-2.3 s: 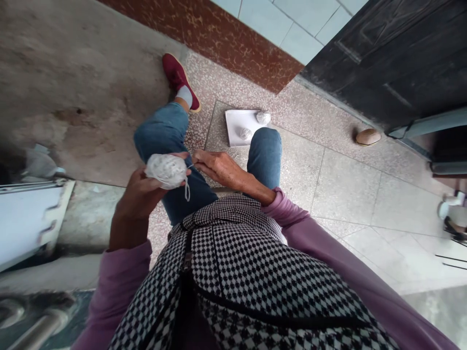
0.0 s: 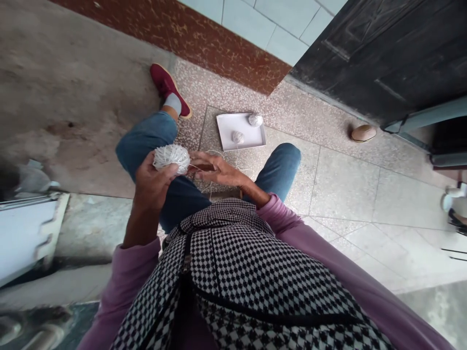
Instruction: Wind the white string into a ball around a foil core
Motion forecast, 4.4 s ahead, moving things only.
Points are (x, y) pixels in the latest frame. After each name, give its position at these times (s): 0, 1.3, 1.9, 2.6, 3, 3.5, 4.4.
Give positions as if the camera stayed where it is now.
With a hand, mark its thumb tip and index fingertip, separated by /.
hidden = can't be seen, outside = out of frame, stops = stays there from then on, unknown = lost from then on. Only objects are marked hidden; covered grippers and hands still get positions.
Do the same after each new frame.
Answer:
large white string ball: (171, 159) (194, 155) (210, 172) (202, 164) (215, 174) (179, 155) (144, 160)
left hand: (183, 163)/(172, 153) (203, 160)/(187, 148) (207, 174)/(205, 161) (212, 173)/(199, 157) (217, 182)/(212, 161) (175, 154)/(178, 149) (132, 162)/(154, 145)
right hand: (190, 177)/(181, 169) (198, 177)/(211, 186) (201, 151)/(220, 164) (201, 174)/(217, 179) (199, 153)/(220, 161) (194, 178)/(208, 185) (208, 162)/(219, 173)

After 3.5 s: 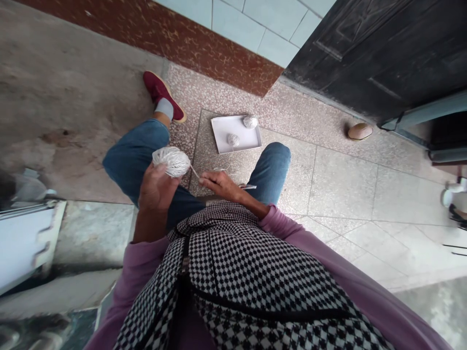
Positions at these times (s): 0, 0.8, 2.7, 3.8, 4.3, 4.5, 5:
large white string ball: (171, 161) (134, 169) hidden outside outside (56, 189) (168, 162)
left hand: (167, 161)/(172, 154) (121, 172)/(145, 152) unknown
right hand: (188, 183)/(203, 189) (202, 167)/(213, 177) (128, 193)/(139, 186) (189, 160)/(204, 169) (295, 90)/(301, 99) (255, 121)/(254, 122) (176, 187)/(187, 192)

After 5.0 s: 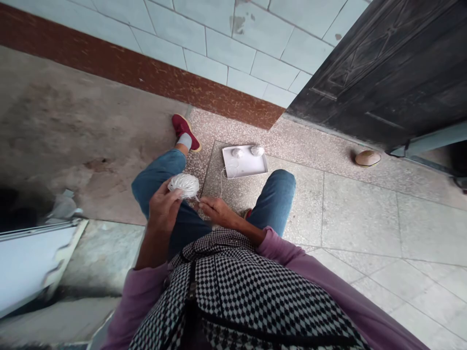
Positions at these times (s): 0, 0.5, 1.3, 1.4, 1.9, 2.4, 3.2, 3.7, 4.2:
large white string ball: (184, 186) (212, 206) (200, 228) (194, 229) (194, 219) (212, 188) (247, 190) (236, 175) (234, 194)
left hand: (185, 186)/(180, 181) (210, 208)/(214, 199) (185, 237)/(198, 215) (179, 240)/(193, 218) (180, 223)/(196, 205) (215, 194)/(205, 180) (249, 191)/(244, 186) (242, 182)/(232, 169) (234, 198)/(230, 187)
right hand: (188, 209)/(197, 214) (204, 187)/(217, 196) (201, 187)/(218, 198) (205, 184)/(221, 194) (198, 204)/(195, 202) (212, 210)/(218, 216) (250, 179)/(253, 193) (238, 199)/(245, 206) (232, 181)/(241, 193)

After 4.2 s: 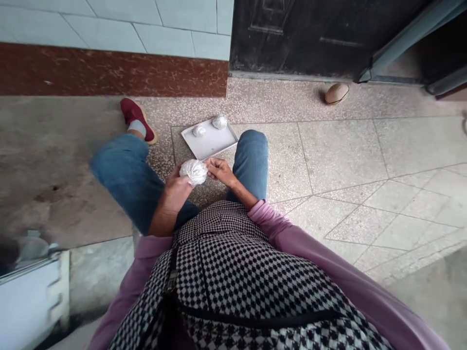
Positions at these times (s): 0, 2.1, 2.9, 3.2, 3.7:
large white string ball: (193, 172) (161, 170) (184, 174) stops
left hand: (192, 175)/(188, 166) (156, 172)/(156, 168) (182, 176)/(179, 170) (181, 175)/(180, 172) (192, 176)/(184, 170)
right hand: (187, 160)/(205, 170) (260, 39)/(261, 49) (173, 160)/(184, 162) (176, 156)/(193, 173) (177, 184)/(196, 185)

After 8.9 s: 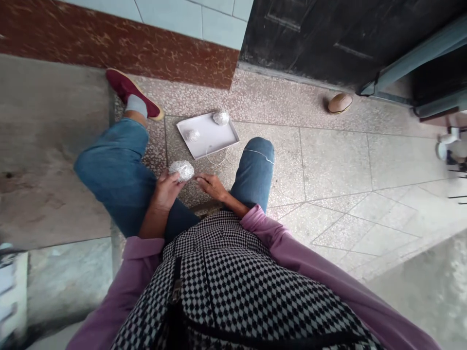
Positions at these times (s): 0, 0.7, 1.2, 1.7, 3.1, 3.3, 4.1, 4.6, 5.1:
large white string ball: (181, 171) (198, 180) (188, 171) (199, 180) (192, 180) (186, 172) (190, 177) (165, 165) (162, 163)
left hand: (181, 171)/(175, 168) (196, 183)/(194, 173) (193, 173)/(182, 169) (197, 184)/(196, 175) (187, 182)/(192, 171) (186, 176)/(182, 165) (189, 180)/(189, 166) (162, 162)/(162, 164) (161, 160)/(160, 163)

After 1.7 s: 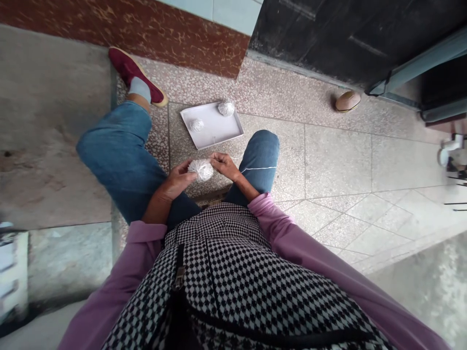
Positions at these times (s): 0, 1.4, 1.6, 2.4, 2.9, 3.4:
large white string ball: (201, 170) (194, 169) (188, 161) (193, 167) (167, 153) (164, 151)
left hand: (199, 174)/(198, 165) (190, 171)/(195, 161) (188, 165)/(185, 154) (192, 169)/(191, 155) (164, 150)/(164, 152) (163, 147)/(162, 151)
right hand: (197, 154)/(210, 164) (196, 158)/(212, 166) (195, 174)/(203, 183) (195, 158)/(209, 169) (213, 171)/(224, 179) (309, 116)/(308, 128)

